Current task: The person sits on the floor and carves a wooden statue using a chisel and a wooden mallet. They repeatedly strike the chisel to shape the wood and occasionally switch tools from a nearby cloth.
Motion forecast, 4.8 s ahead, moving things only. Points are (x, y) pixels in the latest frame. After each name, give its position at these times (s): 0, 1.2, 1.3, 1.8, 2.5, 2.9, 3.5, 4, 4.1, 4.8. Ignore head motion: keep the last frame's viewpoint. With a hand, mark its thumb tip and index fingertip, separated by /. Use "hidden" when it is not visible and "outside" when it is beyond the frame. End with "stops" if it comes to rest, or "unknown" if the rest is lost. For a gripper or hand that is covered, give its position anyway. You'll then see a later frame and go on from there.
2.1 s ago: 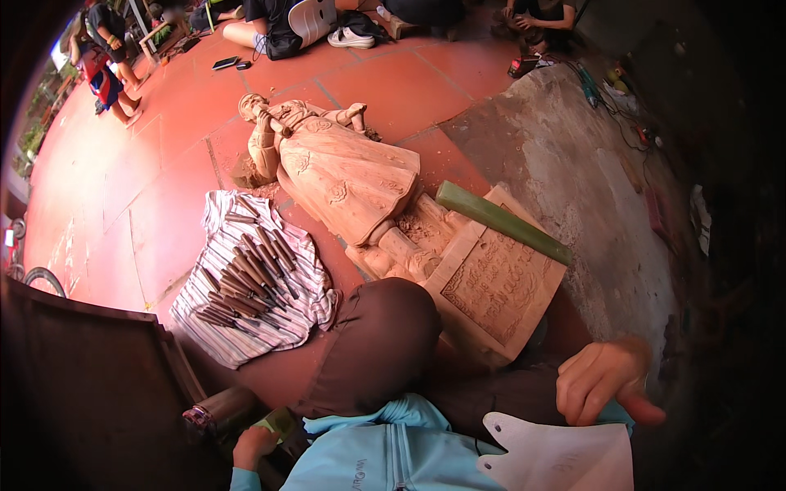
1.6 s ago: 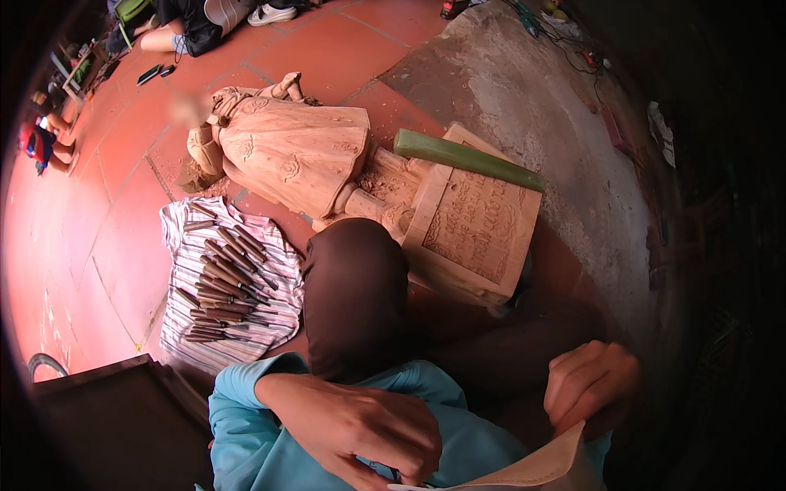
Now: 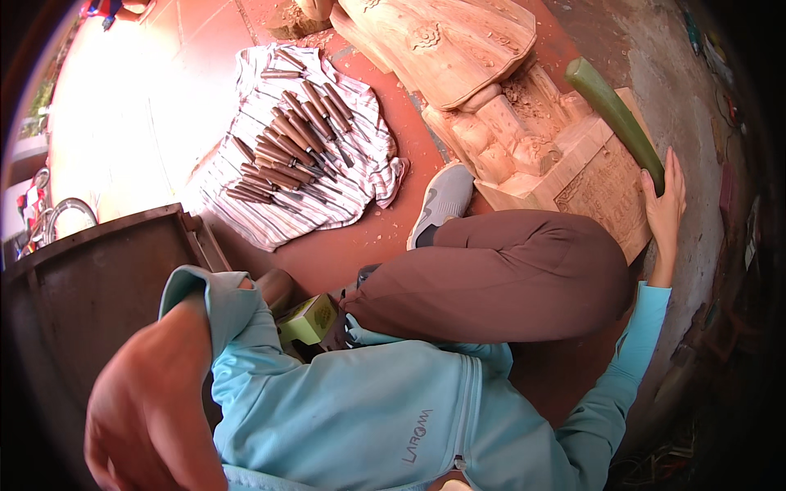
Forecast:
long green mallet: (620, 119) (621, 121) (623, 122) (621, 126) (639, 149) (607, 265) (627, 303) (622, 283) (621, 283) (605, 311)
chisel with dark wooden handle: hidden hidden (280, 166) (427, 79) (484, 157) (492, 184) (506, 215) (511, 204) (503, 206) (501, 204)
left hand: (134, 474)/(110, 457) (328, 185)/(318, 184) (332, 171)/(324, 172) (509, 123)/(478, 66) (495, 158)/(459, 133) (506, 185)/(483, 164) (525, 217)/(528, 195) (531, 208)/(510, 201) (524, 207)/(505, 201) (522, 207)/(501, 197)
right hand: (648, 174)/(669, 153) (642, 168)/(660, 155) (641, 169)/(661, 153) (621, 157)/(643, 136) (631, 209)/(648, 193) (624, 294)/(643, 248) (628, 311)/(586, 326) (579, 304)/(617, 250) (566, 310)/(625, 239) (545, 357)/(594, 267)

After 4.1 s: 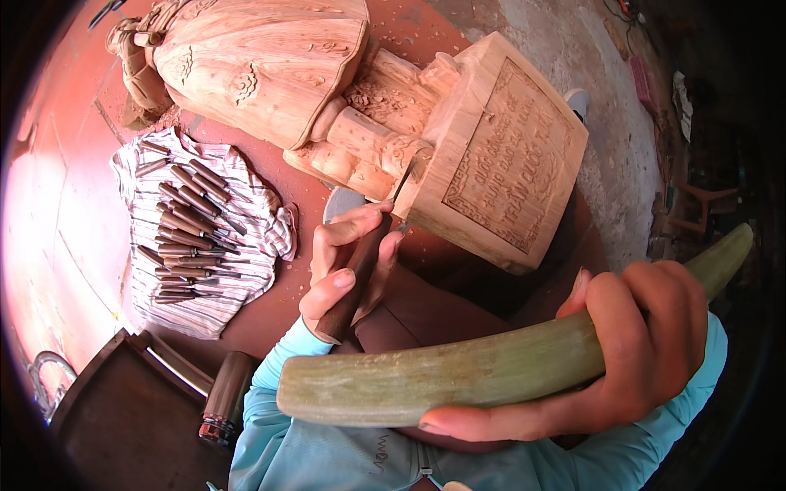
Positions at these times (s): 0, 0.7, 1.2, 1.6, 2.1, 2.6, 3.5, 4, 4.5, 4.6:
long green mallet: (510, 366) (496, 399) (499, 363) (502, 353) (497, 385) (505, 340) (500, 215) (424, 255) (338, 168) (336, 151)
chisel with dark wooden handle: (366, 260) (363, 257) (364, 252) (365, 249) (371, 251) (341, 220) hidden hidden hidden hidden
left hand: (400, 237)/(354, 271) (398, 238)/(351, 263) (401, 229)/(346, 250) (403, 226)/(347, 242) (405, 227)/(362, 243) (371, 204)/(316, 210) (348, 220)/(313, 205) (334, 225)/(294, 212) (333, 204)/(304, 187) (333, 203)/(308, 185)
right hand: (459, 383)/(504, 308) (454, 428)/(457, 367) (468, 369)/(496, 309) (460, 368)/(487, 311) (477, 397)/(451, 402) (539, 295)/(510, 346) (561, 206)/(547, 129) (512, 197)/(460, 134) (495, 185)/(436, 115) (490, 179)/(429, 110)

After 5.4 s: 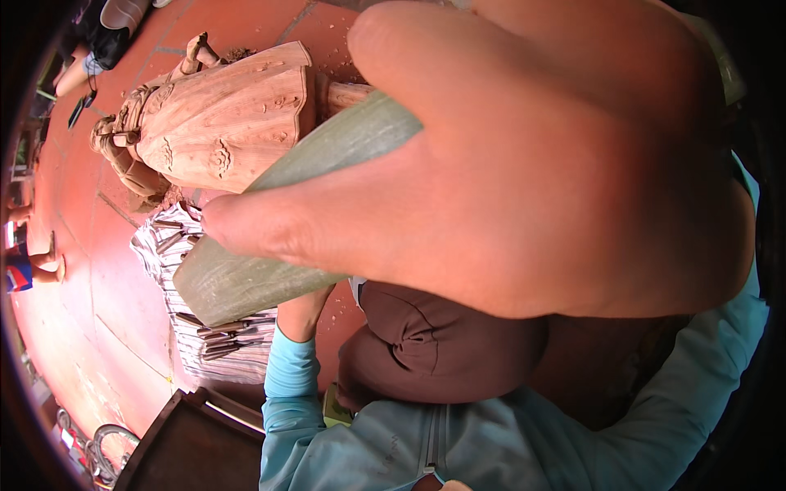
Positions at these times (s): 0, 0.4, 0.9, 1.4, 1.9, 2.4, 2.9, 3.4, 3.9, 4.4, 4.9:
long green mallet: (325, 157) (253, 204) (308, 102) (346, 38) (376, 6) (399, 13) (372, 90) (328, 97) (286, 129) (309, 95) (362, 58)
chisel with dark wooden handle: hidden hidden (304, 169) (303, 147) (325, 110) (302, 168) (294, 184) (291, 196) (280, 199) (299, 173) (312, 153)
left hand: (322, 230)/(309, 217) (322, 207)/(315, 188) (331, 164)/(325, 152) (334, 148)/(303, 107) (358, 127)/(330, 72) (328, 160)/(275, 141) (317, 179)/(297, 153) (326, 190)/(309, 163) (308, 190)/(291, 164) (329, 168)/(321, 155) (344, 155)/(338, 134)
right hand: (428, 163)/(334, 125) (407, 147)/(314, 109) (419, 112)/(329, 63) (540, 68)/(488, 7) (582, 59)/(543, 1) (590, 76)/(552, 10) (544, 109)/(482, 30) (538, 109)/(478, 31) (489, 104)/(419, 34) (517, 108)/(451, 29) (531, 92)/(466, 9)

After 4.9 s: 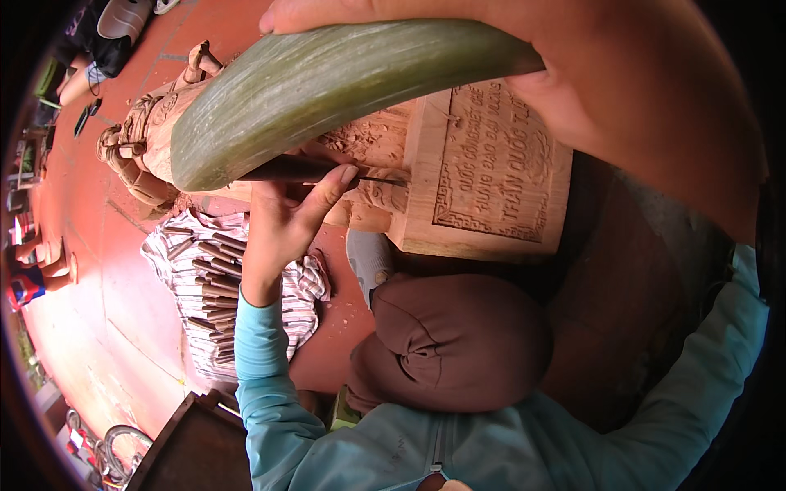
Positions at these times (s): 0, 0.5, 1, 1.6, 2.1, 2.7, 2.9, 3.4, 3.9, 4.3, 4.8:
long green mallet: (356, 76) (339, 59) (459, 94) (576, 99) (672, 154) (709, 172) (725, 168) (702, 144) (697, 135) (708, 158) (618, 131)
chisel with dark wooden handle: (313, 171) (312, 194) (301, 200) (307, 158) (513, 205) (481, 161) (463, 150) (484, 194) (472, 163) (497, 197) (478, 137)
left hand: (345, 171)/(339, 150) (354, 191)/(294, 156) (330, 190)/(266, 166) (327, 161)/(291, 135) (583, 245)/(601, 188) (562, 188)/(526, 99) (538, 166)/(485, 83) (562, 216)/(568, 161) (552, 186)/(519, 102) (562, 211)/(578, 157) (556, 113)/(531, 96)
right hand: (534, 104)/(464, 19) (545, 113)/(485, 31) (549, 138)/(504, 60) (587, 173)/(589, 99) (629, 209)/(645, 179) (646, 203)/(653, 184) (659, 185)/(668, 150) (652, 193)/(665, 163) (654, 174)/(660, 155) (645, 188)/(657, 161) (595, 174)/(606, 155)

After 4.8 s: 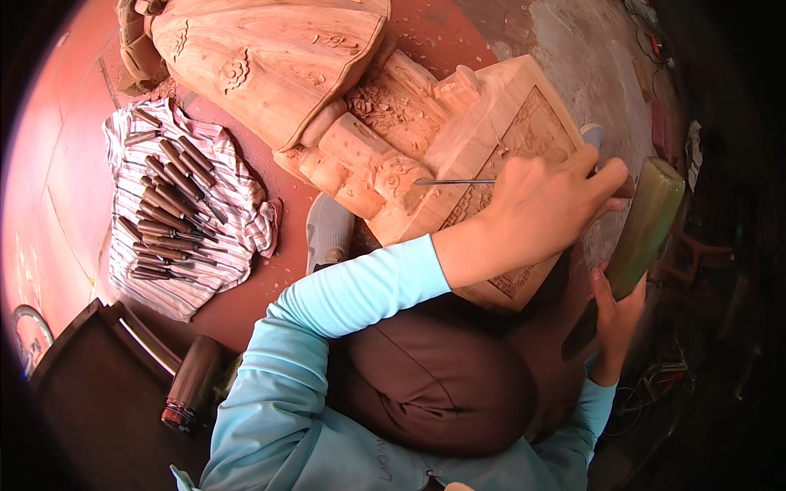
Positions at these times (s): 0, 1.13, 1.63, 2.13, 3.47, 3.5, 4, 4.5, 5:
long green mallet: (636, 243) (635, 179) (618, 139) (606, 131) (629, 153) (630, 153) (620, 126) (635, 130) (636, 95)
chisel with dark wooden handle: (528, 183) (489, 121) (479, 117) (473, 112) (491, 127) (492, 127) (480, 116) (487, 119) (476, 111)
left hand: (610, 206)/(599, 180) (564, 89)/(544, 70) (547, 76)/(524, 60) (537, 66)/(514, 48) (562, 94)/(550, 69) (562, 94)/(550, 68) (543, 77)/(525, 47) (555, 82)/(537, 52) (538, 52)/(515, 12)
right hand: (597, 267)/(613, 255) (611, 186)/(619, 157) (602, 165)/(608, 112) (593, 160)/(597, 104) (606, 164)/(612, 127) (607, 164)/(613, 127) (607, 153)/(614, 98) (612, 155)/(624, 102) (622, 138)/(625, 77)

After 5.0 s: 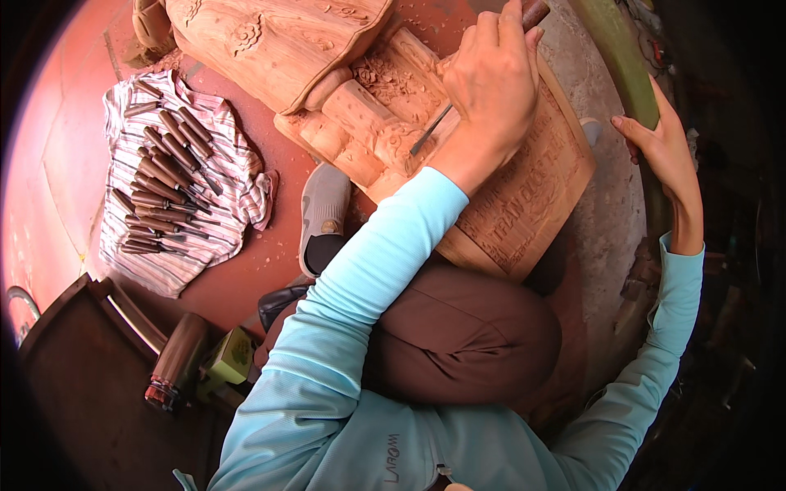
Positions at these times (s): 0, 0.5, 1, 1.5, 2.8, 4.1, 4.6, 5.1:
long green mallet: (632, 80) (627, 63) (665, 73) (680, 64) (447, 5) (655, 142) (666, 174) (668, 160)
chisel with dark wooden handle: (479, 80) (468, 69) (460, 67) (441, 73) (334, 102) (468, 70) (485, 72) (484, 72)
left hand: (539, 29)/outside (525, 15)/outside outside/(526, 0) outside (329, 27)/(357, 10) (501, 9)/(509, 27) (565, 21)/(567, 28) (563, 22)/(572, 32)
right hand: (619, 118)/(622, 64) (619, 106)/(617, 24) (644, 88)/(635, 1) (651, 65)/outside (658, 122)/outside (658, 193)/(690, 110) (646, 213)/(682, 162) (647, 188)/(679, 139)

